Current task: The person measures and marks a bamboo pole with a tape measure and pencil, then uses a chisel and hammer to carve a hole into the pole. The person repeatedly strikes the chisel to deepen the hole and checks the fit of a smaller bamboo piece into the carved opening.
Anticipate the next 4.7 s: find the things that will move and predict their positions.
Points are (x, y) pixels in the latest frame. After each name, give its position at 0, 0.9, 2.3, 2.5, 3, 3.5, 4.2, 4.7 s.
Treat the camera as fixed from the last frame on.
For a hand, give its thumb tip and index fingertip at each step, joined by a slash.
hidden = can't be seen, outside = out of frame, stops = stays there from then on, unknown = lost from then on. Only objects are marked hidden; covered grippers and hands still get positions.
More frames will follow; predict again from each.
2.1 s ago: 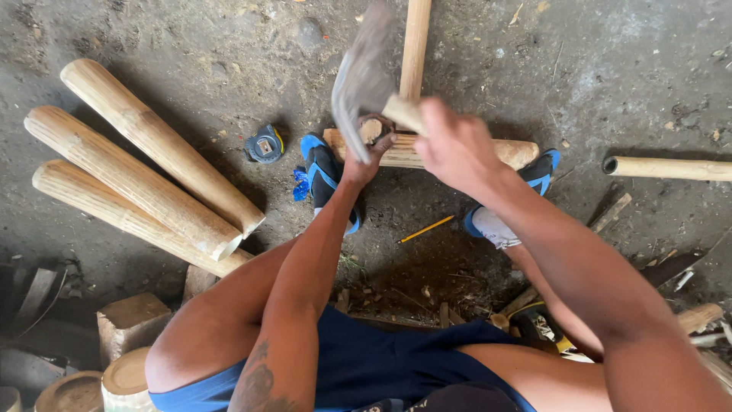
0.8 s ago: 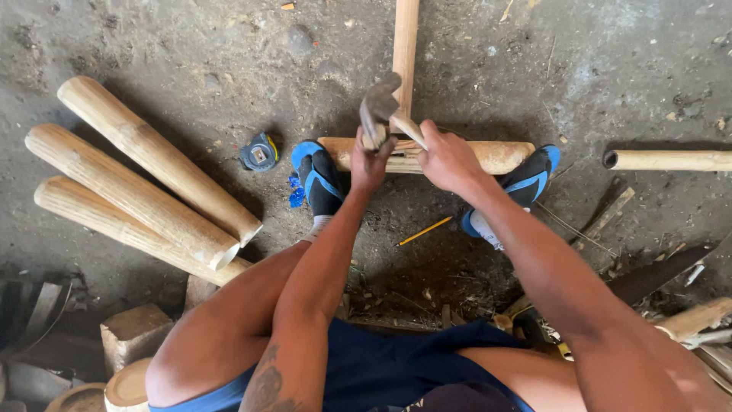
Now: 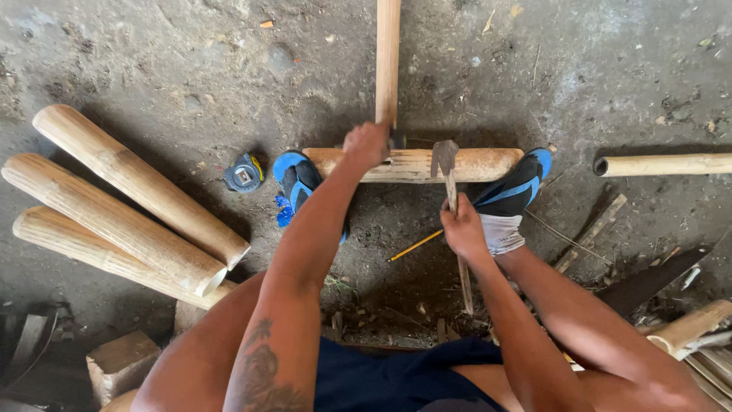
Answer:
claw hammer with wooden handle: (451, 189) (452, 189) (446, 174) (487, 179) (440, 190) (444, 186) (440, 183) (426, 171)
chisel with black-wrapped handle: (391, 141) (391, 117) (416, 153) (425, 150) (332, 128) (343, 160) (350, 162) (361, 160)
left hand: (382, 144)/(387, 116) (406, 135)/(392, 101) (428, 177)/(437, 136) (418, 171)/(431, 142) (357, 133)/(334, 119) (364, 167)/(347, 150) (369, 169)/(355, 150) (373, 169)/(361, 147)
right hand: (446, 210)/(447, 208) (444, 212)/(448, 209) (454, 199)/(466, 185) (464, 199)/(473, 188) (435, 214)/(440, 208) (439, 212)/(443, 206) (436, 210)/(441, 203) (427, 199)/(432, 190)

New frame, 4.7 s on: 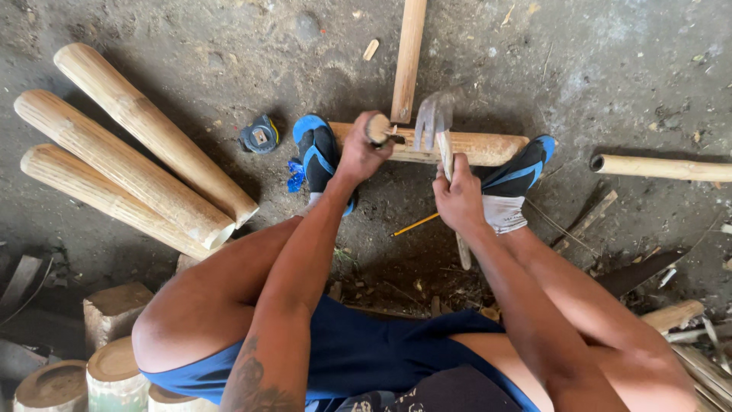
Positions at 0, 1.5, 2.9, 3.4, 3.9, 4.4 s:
claw hammer with wooden handle: (443, 143) (408, 115) (480, 174) (475, 157) (519, 159) (459, 172)
chisel with black-wrapped handle: (379, 130) (366, 134) (431, 104) (444, 136) (454, 141) (438, 146)
left hand: (389, 141)/(380, 117) (385, 137)/(373, 127) (445, 126)/(445, 98) (438, 161)/(459, 136) (440, 159)/(458, 145) (433, 163)/(453, 145)
right hand: (441, 171)/(446, 162) (432, 154)/(436, 142) (470, 200)/(472, 195) (475, 191)/(482, 181) (494, 186)/(500, 180) (465, 197)/(475, 186)

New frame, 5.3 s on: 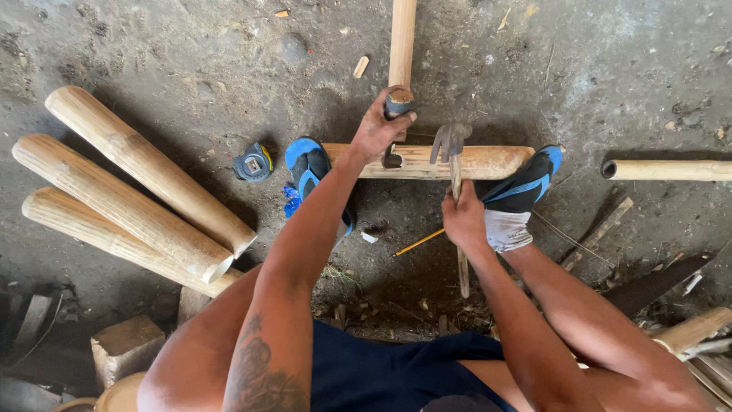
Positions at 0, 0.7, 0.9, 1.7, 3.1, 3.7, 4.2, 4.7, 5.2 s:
claw hammer with wooden handle: (455, 169) (425, 118) (464, 72) (427, 143) (426, 125) (445, 120) (413, 126) (402, 133) (449, 135)
chisel with black-wrapped handle: (397, 108) (395, 121) (399, 118) (388, 122) (393, 130) (390, 120) (388, 134) (385, 138) (386, 125)
left hand: (413, 119)/(402, 94) (412, 130)/(411, 98) (413, 129)/(410, 106) (406, 135)/(396, 107) (406, 147)/(397, 118) (406, 134)/(396, 105) (407, 138)/(393, 113) (405, 139)/(397, 116) (406, 132)/(393, 115)
right hand: (450, 195)/(453, 188) (448, 143)/(454, 130) (466, 114)/(472, 101) (441, 178)/(448, 164) (440, 167)/(448, 150) (452, 155)/(459, 144) (431, 166)/(438, 150) (425, 167)/(433, 150) (459, 170)/(467, 156)

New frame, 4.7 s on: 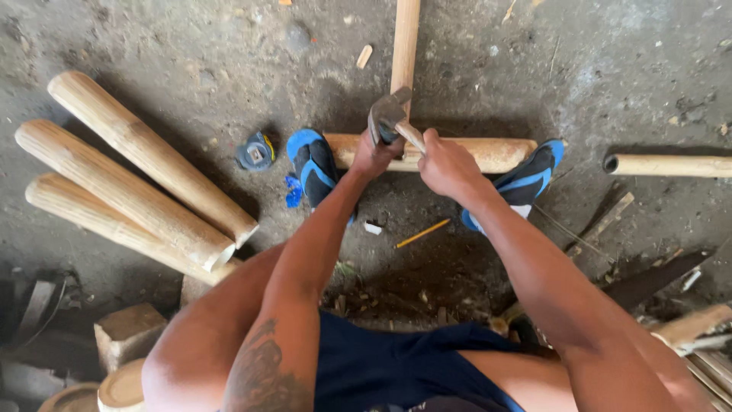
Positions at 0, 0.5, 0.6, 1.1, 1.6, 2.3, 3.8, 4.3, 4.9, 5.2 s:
claw hammer with wooden handle: (401, 127) (447, 129) (443, 127) (390, 128) (416, 139) (461, 107) (460, 115) (422, 123) (427, 134) (452, 130)
chisel with black-wrapped handle: (384, 133) (385, 120) (382, 123) (380, 142) (390, 144) (394, 106) (390, 114) (400, 132) (405, 150) (400, 122)
left hand: (405, 134)/(396, 111) (405, 127)/(392, 110) (399, 129)/(387, 113) (398, 140)/(386, 126) (398, 156)/(379, 133) (415, 107)/(402, 95) (413, 117)/(403, 106) (419, 140)/(415, 125) (420, 159)/(414, 140) (420, 136)/(415, 116)
right hand: (424, 161)/(431, 144) (457, 164)/(465, 150) (452, 163)/(459, 150) (424, 154)/(428, 136) (436, 174)/(442, 156) (469, 143)/(471, 135) (471, 153)/(478, 142) (444, 155)/(454, 139) (449, 174)/(460, 150) (462, 168)/(473, 151)

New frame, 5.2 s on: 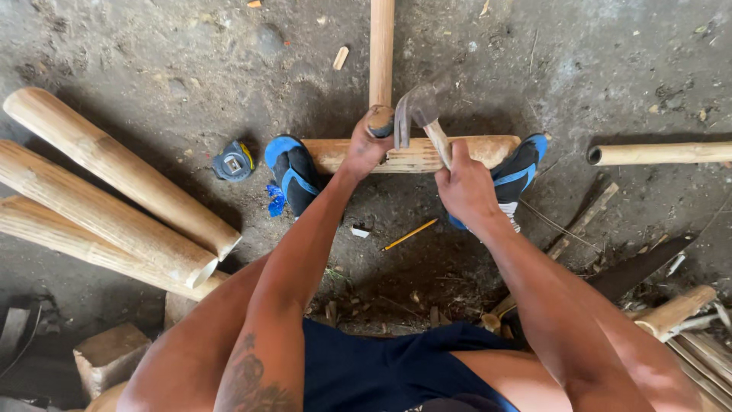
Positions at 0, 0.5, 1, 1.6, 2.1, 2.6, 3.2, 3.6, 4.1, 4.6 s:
claw hammer with wooden handle: (432, 129) (429, 121) (408, 141) (448, 136) (448, 132) (440, 125) (431, 125) (414, 133) (416, 127) (422, 135)
chisel with black-wrapped handle: (380, 122) (384, 131) (388, 144) (388, 121) (396, 125) (398, 128) (391, 122) (392, 132) (390, 133) (357, 124)
left hand: (401, 136)/(395, 116) (410, 148)/(409, 126) (405, 156)/(400, 135) (408, 133)/(397, 113) (413, 140)/(405, 115) (415, 146)/(409, 119) (412, 139)/(403, 114) (412, 143)/(406, 110) (406, 147)/(401, 124) (369, 124)/(358, 110)
right hand: (444, 168)/(454, 150) (440, 162)/(450, 147) (433, 172)/(441, 153) (457, 175)/(465, 163) (457, 170)/(464, 159) (449, 167)/(457, 154) (443, 163)/(451, 150) (436, 165)/(445, 147) (434, 166)/(445, 150) (435, 173)/(444, 160)

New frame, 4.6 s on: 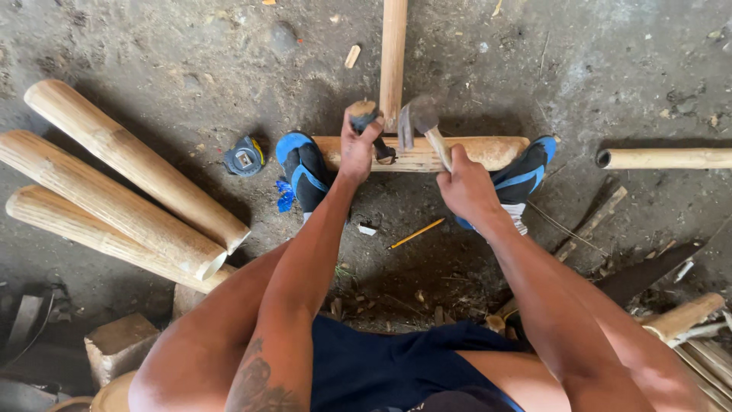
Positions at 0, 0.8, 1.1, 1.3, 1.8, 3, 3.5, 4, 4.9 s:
claw hammer with wooden handle: (432, 134) (407, 118) (390, 114) (378, 125) (388, 120) (422, 132) (414, 130) (423, 147) (446, 205)
chisel with black-wrapped handle: (367, 122) (361, 130) (361, 129) (363, 137) (373, 132) (404, 130) (391, 132) (391, 169) (386, 197)
left hand: (380, 122)/(369, 109) (381, 128)/(369, 123) (381, 130)/(371, 120) (381, 131)/(375, 117) (396, 137)/(391, 122) (426, 140)/(418, 114) (405, 142)/(397, 123) (400, 183)/(395, 155) (376, 208)/(402, 193)
right hand: (445, 172)/(453, 159) (430, 155)/(438, 135) (417, 149)/(423, 131) (412, 149)/(417, 132) (419, 153)/(425, 138) (446, 168)/(457, 151) (436, 170)/(446, 151) (434, 182)/(443, 168) (442, 218)/(450, 215)

